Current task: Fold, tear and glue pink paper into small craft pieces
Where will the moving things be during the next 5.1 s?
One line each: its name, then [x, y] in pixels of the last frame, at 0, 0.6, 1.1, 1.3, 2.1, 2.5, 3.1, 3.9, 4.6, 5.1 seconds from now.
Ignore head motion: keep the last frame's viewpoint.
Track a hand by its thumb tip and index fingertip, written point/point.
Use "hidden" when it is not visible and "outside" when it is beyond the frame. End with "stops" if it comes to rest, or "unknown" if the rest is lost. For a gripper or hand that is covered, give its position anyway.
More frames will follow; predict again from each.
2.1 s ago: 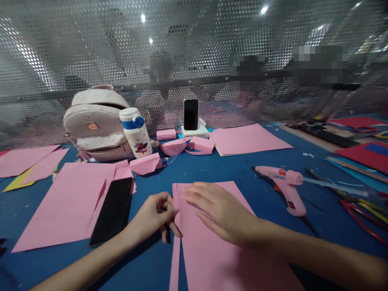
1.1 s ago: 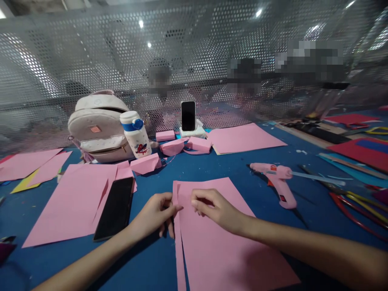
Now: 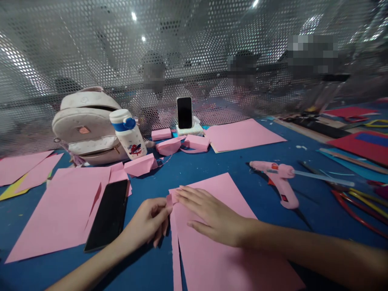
pink paper sheet: [219, 242] [221, 243] [228, 250] [232, 255] [234, 259] [235, 258] [234, 259] [225, 242] [221, 242] [219, 239]
narrow pink paper strip: [175, 241] [175, 243] [177, 256] [179, 259] [178, 263] [178, 260] [177, 260] [174, 245] [172, 244] [174, 239]
left hand: [178, 207]/[170, 221] [175, 206]/[169, 223] [181, 214]/[172, 232] [183, 216]/[175, 229] [179, 220]/[181, 232] [182, 219]/[175, 231] [185, 220]/[171, 231] [179, 211]/[174, 219] [177, 206]/[171, 211] [176, 204]/[170, 212]
right hand: [188, 224]/[173, 197] [186, 222]/[172, 201] [181, 215]/[181, 215] [182, 215]/[187, 220] [184, 216]/[190, 225] [185, 216]/[191, 225] [187, 216]/[193, 226] [197, 182]/[197, 185] [198, 180]/[199, 186] [199, 178]/[201, 185]

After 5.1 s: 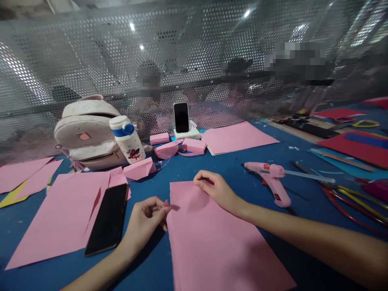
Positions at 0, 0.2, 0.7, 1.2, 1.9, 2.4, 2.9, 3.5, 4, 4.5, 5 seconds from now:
left hand: [174, 205]/[168, 213] [174, 205]/[168, 212] [174, 210]/[166, 214] [179, 217]/[166, 218] [177, 217]/[165, 220] [178, 222]/[170, 221] [178, 223]/[163, 226] [176, 220]/[163, 227] [176, 227]/[168, 228] [175, 228]/[170, 229] [174, 229]/[167, 229]

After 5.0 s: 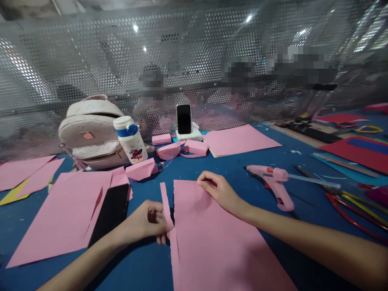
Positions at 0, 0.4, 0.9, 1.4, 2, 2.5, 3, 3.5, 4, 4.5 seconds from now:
pink paper sheet: [218, 238] [218, 238] [218, 238] [219, 237] [222, 243] [216, 238] [216, 237] [200, 236] [232, 272] [239, 280]
narrow pink paper strip: [173, 235] [174, 236] [172, 235] [167, 229] [167, 216] stops
left hand: [177, 231]/[169, 231] [180, 230]/[173, 234] [179, 229]/[172, 233] [175, 211]/[170, 223] [164, 190]/[161, 182] [168, 227]/[163, 214] [166, 208]/[162, 222] [165, 221]/[164, 205] [187, 233]/[183, 235] [172, 199]/[170, 200]
right hand: [199, 181]/[202, 187] [199, 181]/[202, 187] [199, 181]/[202, 187] [199, 181]/[202, 187] [200, 185]/[201, 190] [199, 188]/[199, 192] [199, 186]/[199, 190] [218, 190]/[220, 193] [251, 224]/[253, 219] [242, 229]/[236, 220]

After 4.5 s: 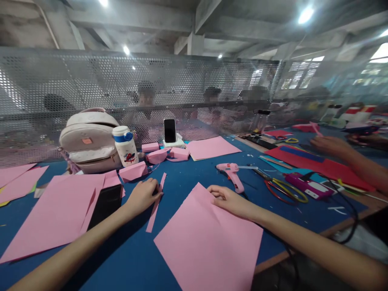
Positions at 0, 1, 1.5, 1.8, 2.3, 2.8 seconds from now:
pink paper sheet: [208, 236] [193, 229] [193, 229] [196, 229] stops
narrow pink paper strip: [157, 202] [164, 180] stops
left hand: [161, 191]/[158, 193] [176, 198]/[178, 195] [175, 194]/[184, 189] [177, 195]/[187, 200] [178, 203]/[188, 197] [174, 207]/[184, 199]
right hand: [209, 202]/[206, 199] [207, 196]/[199, 181] [197, 185]/[195, 188] [193, 186]/[192, 190] [190, 191]/[185, 191] [191, 196]/[181, 191]

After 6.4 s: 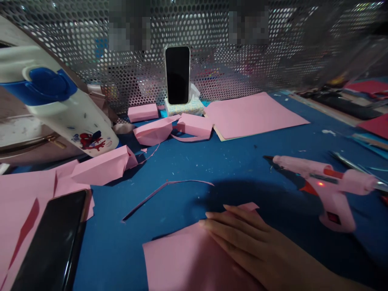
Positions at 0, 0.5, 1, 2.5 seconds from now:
pink paper sheet: [203, 263] [202, 264] [213, 271] [211, 266]
right hand: [231, 253]/[203, 234] [231, 252]/[203, 235] [234, 268]/[205, 240] [238, 255]/[206, 227]

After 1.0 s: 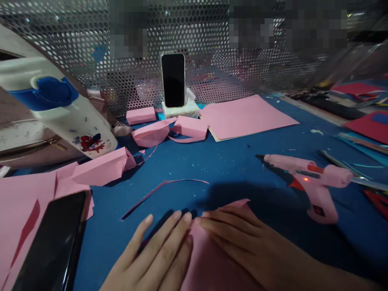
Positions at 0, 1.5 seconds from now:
left hand: [178, 269]/[189, 243] [164, 258]/[193, 239]
right hand: [228, 260]/[200, 235] [230, 247]/[200, 221]

